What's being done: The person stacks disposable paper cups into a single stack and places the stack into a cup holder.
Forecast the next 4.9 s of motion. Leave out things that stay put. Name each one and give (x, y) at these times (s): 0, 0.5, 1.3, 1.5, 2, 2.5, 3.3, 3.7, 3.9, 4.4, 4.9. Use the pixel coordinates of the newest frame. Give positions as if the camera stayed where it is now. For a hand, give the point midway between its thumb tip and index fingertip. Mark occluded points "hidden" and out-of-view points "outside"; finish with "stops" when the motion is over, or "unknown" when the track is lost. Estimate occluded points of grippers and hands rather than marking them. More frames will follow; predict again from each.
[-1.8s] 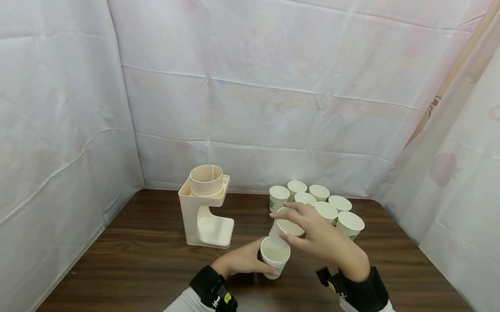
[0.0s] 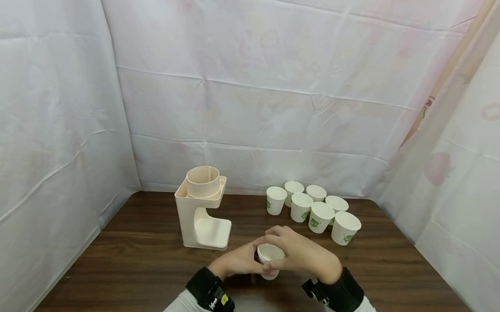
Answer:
white paper cup with green print: (345, 228) (345, 228) (345, 228) (345, 228) (345, 228) (341, 227) (341, 230) (342, 230) (341, 227) (336, 222) (329, 219)
right hand: (259, 259) (266, 254) (300, 223) (311, 217) (329, 214) (334, 217) (335, 220) (336, 219) (336, 217) (332, 210) (324, 206)

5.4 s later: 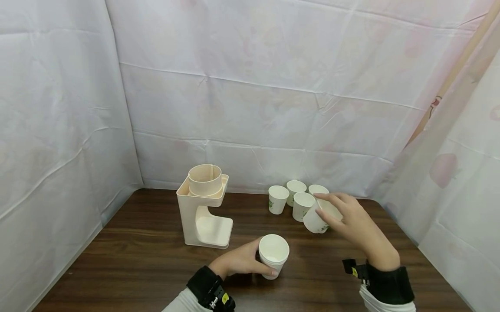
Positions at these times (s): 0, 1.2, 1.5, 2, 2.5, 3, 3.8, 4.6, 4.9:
white paper cup with green print: (320, 218) (284, 232) (279, 237) (276, 244) (273, 251) (272, 252) (274, 248) stops
right hand: (317, 205) (278, 227) (271, 236) (266, 244) (262, 255) (261, 258) (273, 235) (309, 210) (314, 208)

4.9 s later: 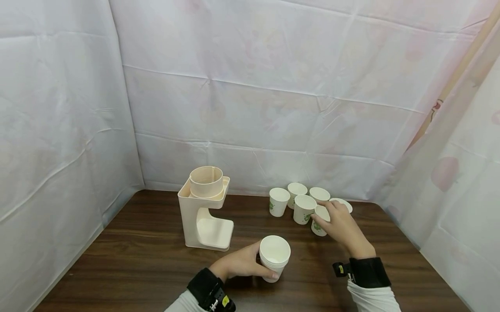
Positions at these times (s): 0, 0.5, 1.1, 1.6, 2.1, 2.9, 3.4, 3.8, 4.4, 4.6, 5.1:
white paper cup with green print: (320, 221) (320, 220) (319, 220) (320, 224) (321, 228) (320, 231) (317, 228) (313, 224) (310, 222) (306, 221) (295, 224)
right hand: (316, 210) (318, 210) (316, 209) (315, 214) (314, 218) (311, 221) (308, 216) (305, 213) (303, 211) (300, 210) (289, 217)

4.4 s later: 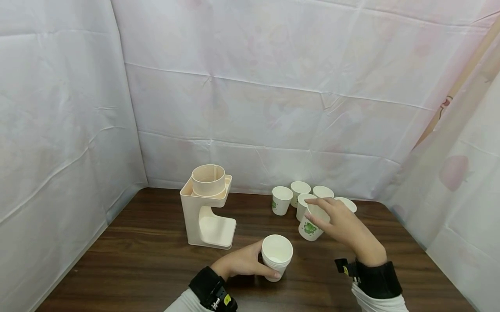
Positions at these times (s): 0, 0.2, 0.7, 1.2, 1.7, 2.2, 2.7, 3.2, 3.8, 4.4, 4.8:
white paper cup with green print: (313, 224) (310, 223) (297, 227) (286, 234) (282, 242) (276, 248) (274, 252) (274, 252) (277, 246) stops
right hand: (306, 210) (304, 210) (292, 217) (277, 227) (271, 238) (265, 249) (263, 253) (263, 253) (271, 239) (293, 217) (300, 209)

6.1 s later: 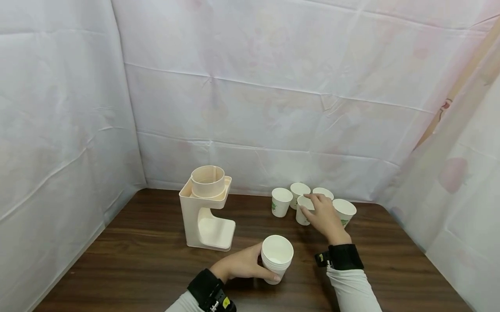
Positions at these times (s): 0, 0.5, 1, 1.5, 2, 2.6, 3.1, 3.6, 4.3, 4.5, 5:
white paper cup with green print: (305, 211) (303, 211) (303, 211) (304, 219) (306, 226) (305, 226) (304, 220) (304, 220) (288, 235) (284, 240) (281, 245)
right hand: (303, 202) (299, 200) (297, 201) (298, 208) (299, 217) (298, 216) (297, 209) (298, 209) (279, 229) (274, 234) (269, 242)

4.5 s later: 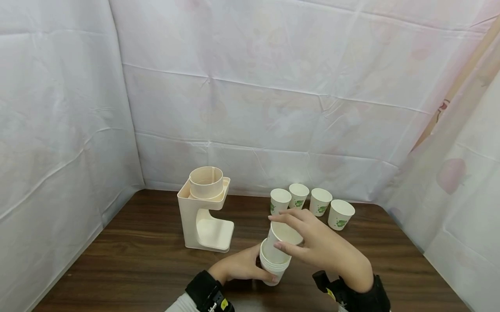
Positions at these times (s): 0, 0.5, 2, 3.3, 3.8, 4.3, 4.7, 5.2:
white paper cup with green print: (282, 241) (279, 246) (273, 253) (276, 248) stops
right hand: (272, 235) (268, 243) (263, 257) (273, 250) (281, 239) (280, 226) (280, 220) (277, 214)

